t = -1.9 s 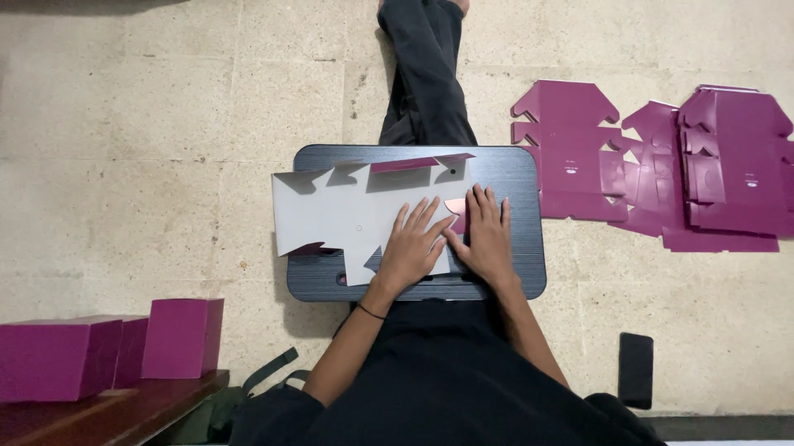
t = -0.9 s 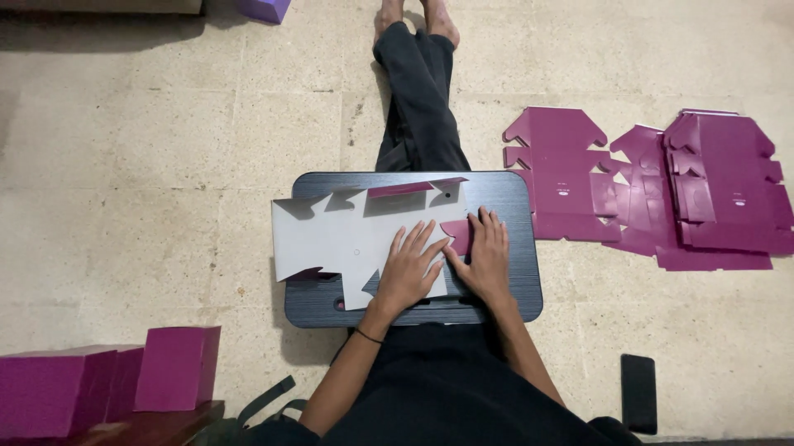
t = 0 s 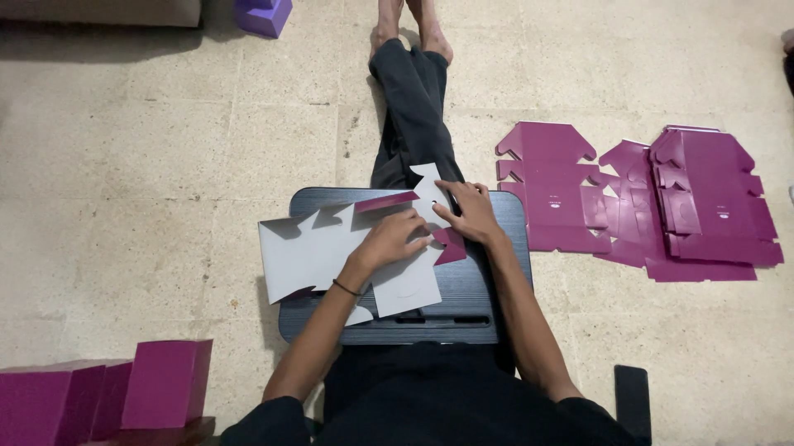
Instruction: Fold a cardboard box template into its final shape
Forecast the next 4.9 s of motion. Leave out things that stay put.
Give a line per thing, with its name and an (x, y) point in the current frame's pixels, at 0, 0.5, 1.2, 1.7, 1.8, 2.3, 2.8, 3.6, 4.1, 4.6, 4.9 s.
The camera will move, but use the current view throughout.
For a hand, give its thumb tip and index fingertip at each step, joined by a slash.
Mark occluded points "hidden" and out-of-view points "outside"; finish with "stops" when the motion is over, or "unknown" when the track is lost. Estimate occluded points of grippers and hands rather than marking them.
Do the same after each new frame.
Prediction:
magenta and white cardboard box template: (366, 249) (361, 245) (362, 245) (361, 240) (362, 236) (360, 242) (365, 239) (377, 227) (377, 231) (389, 219) (389, 219)
left hand: (429, 246)/(427, 236) (418, 225)/(416, 218) (423, 225)/(431, 219) (421, 229)/(428, 222) (422, 225)/(429, 221) (424, 224)/(430, 220) (437, 279)/(432, 211) (428, 240)/(427, 233) (420, 231)/(417, 222) (424, 233)/(427, 218) (413, 231)/(428, 219)
right hand: (432, 208)/(433, 183) (449, 208)/(444, 198) (435, 238)/(447, 204) (455, 246)/(470, 195) (454, 242)/(469, 194) (427, 255)/(446, 199) (442, 235)/(455, 213) (455, 225)/(458, 222) (431, 234)/(442, 230) (445, 226)/(463, 222) (438, 241)/(456, 238)

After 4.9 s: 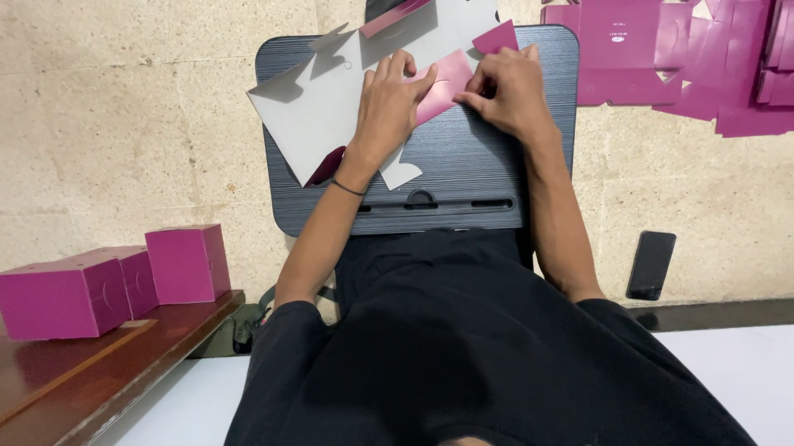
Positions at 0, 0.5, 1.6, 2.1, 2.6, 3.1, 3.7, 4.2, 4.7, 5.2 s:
magenta and white cardboard box template: (385, 72) (386, 71) (396, 76) (393, 76) (395, 76) (398, 77) (411, 73) (416, 80) (417, 81) (409, 76)
left hand: (417, 89)/(437, 69) (421, 87)/(436, 71) (426, 80)/(438, 63) (428, 85)/(435, 65) (427, 86)/(434, 64) (434, 197)/(427, 120) (426, 193)/(429, 127) (427, 197)/(434, 140) (400, 127)/(403, 100) (409, 130)/(394, 103)
right hand: (451, 100)/(475, 95) (410, 130)/(426, 123) (469, 83)/(487, 86) (421, 124)/(431, 119) (453, 100)/(463, 95) (463, 95)/(466, 79) (446, 102)/(441, 70) (443, 114)/(446, 109) (430, 127)/(443, 115) (422, 136)/(438, 115)

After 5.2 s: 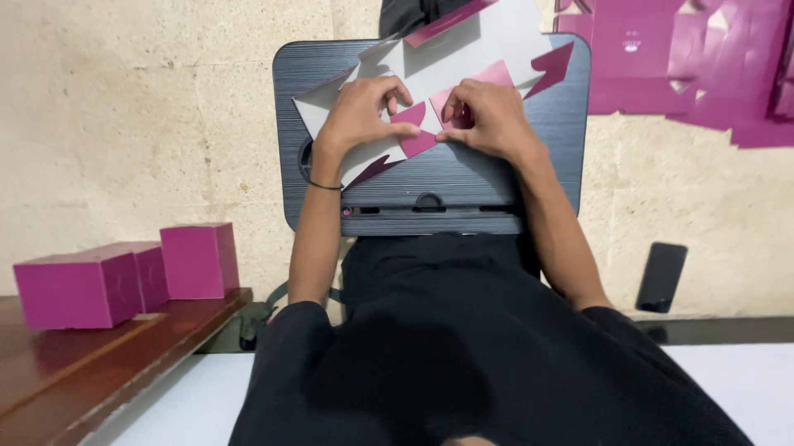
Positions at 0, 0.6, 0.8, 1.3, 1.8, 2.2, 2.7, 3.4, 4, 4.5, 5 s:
magenta and white cardboard box template: (423, 82) (423, 80) (423, 77) (423, 77) (420, 77) (445, 97) (454, 101) (453, 92) (448, 93) (400, 123) (401, 135)
left hand: (421, 134)/(408, 107) (409, 122)/(405, 102) (422, 129)/(408, 102) (427, 136)/(409, 101) (411, 113)/(407, 64) (438, 157)/(455, 92) (430, 183)/(471, 78) (435, 171)/(490, 61) (444, 162)/(469, 72) (455, 168)/(458, 122) (467, 172)/(458, 125)
right hand: (434, 140)/(450, 120) (396, 160)/(420, 138) (403, 158)/(422, 131) (422, 143)/(444, 95) (462, 126)/(469, 120) (450, 184)/(454, 176) (522, 186)/(527, 181) (574, 129)/(574, 137) (497, 182)/(485, 128) (466, 186)/(459, 167) (478, 86)/(493, 92)

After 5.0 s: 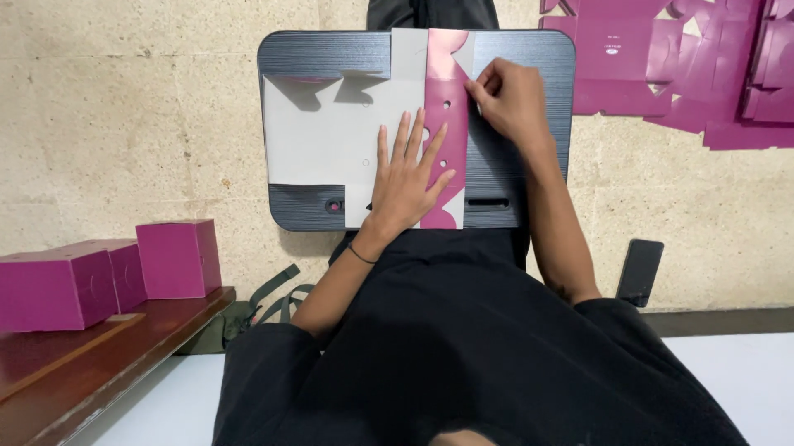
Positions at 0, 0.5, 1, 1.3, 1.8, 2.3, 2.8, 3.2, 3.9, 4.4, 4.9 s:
right hand: (466, 85)/(480, 92) (464, 87)/(488, 93) (466, 110)/(485, 118) (466, 133)/(482, 140) (464, 188)/(483, 190) (456, 182)/(467, 146) (454, 163)/(465, 130) (453, 157)/(466, 123) (456, 129)/(468, 93) (452, 129)/(462, 87) (470, 77)/(493, 92)

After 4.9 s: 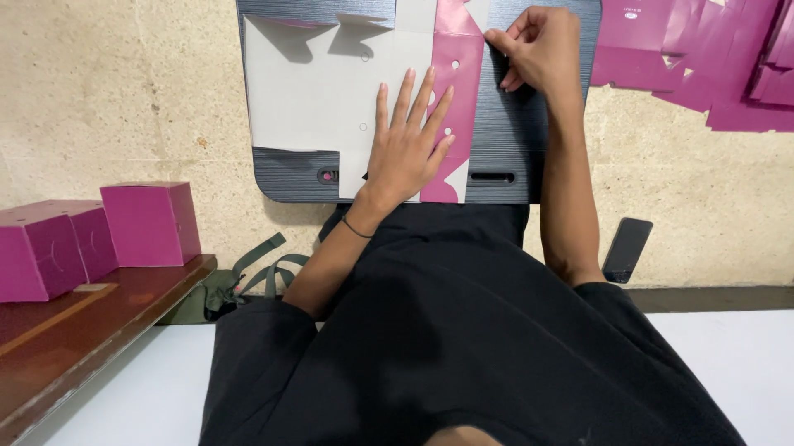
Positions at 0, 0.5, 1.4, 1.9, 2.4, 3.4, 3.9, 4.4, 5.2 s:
magenta and white cardboard box template: (390, 94) (388, 96) (387, 95) (387, 96) (390, 94) (402, 93) (406, 92) (406, 92) (400, 72)
left hand: (454, 133)/(454, 86) (454, 134)/(454, 86) (453, 134)/(453, 87) (453, 133)/(453, 85) (454, 135)/(456, 87) (473, 173)/(490, 127) (472, 171)/(489, 127) (462, 204)/(476, 147) (413, 131)/(403, 102)
right hand: (485, 29)/(510, 48) (481, 33)/(508, 50) (469, 85)/(498, 102) (465, 125)/(494, 139) (463, 160)/(492, 165) (534, 78)/(527, 80) (542, 72)/(554, 61) (533, 76)/(550, 60) (524, 75)/(541, 59)

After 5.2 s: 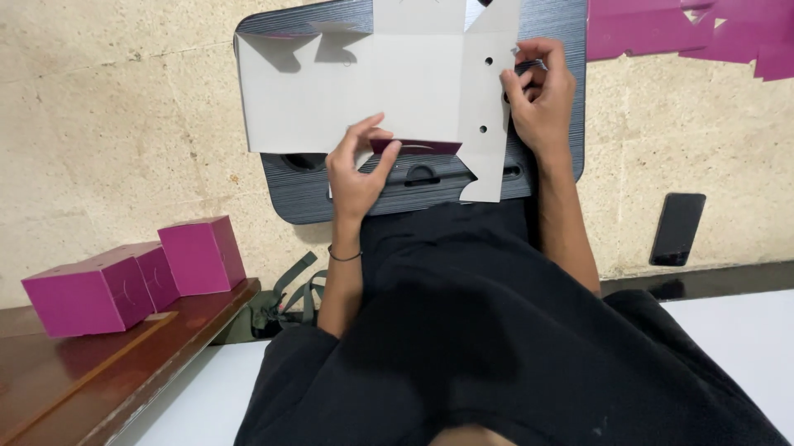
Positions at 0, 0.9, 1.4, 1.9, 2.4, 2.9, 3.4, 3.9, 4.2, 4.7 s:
magenta and white cardboard box template: (381, 90) (384, 93) (393, 98) (394, 93) (439, 99) (444, 99) (444, 99) (458, 89) stops
left hand: (400, 144)/(386, 118) (409, 141)/(405, 121) (428, 211)/(433, 183) (381, 213)/(384, 148) (417, 172)/(426, 150) (410, 133)/(402, 114) (415, 127)/(369, 88) (427, 142)/(374, 79) stops
right hand: (506, 69)/(520, 51) (513, 68)/(521, 52) (540, 84)/(543, 78) (422, 172)/(422, 116) (473, 183)/(468, 128) (441, 160)/(452, 135) (438, 155)/(452, 120) (452, 148)/(471, 91) (436, 151)/(466, 79) (414, 153)/(446, 87)

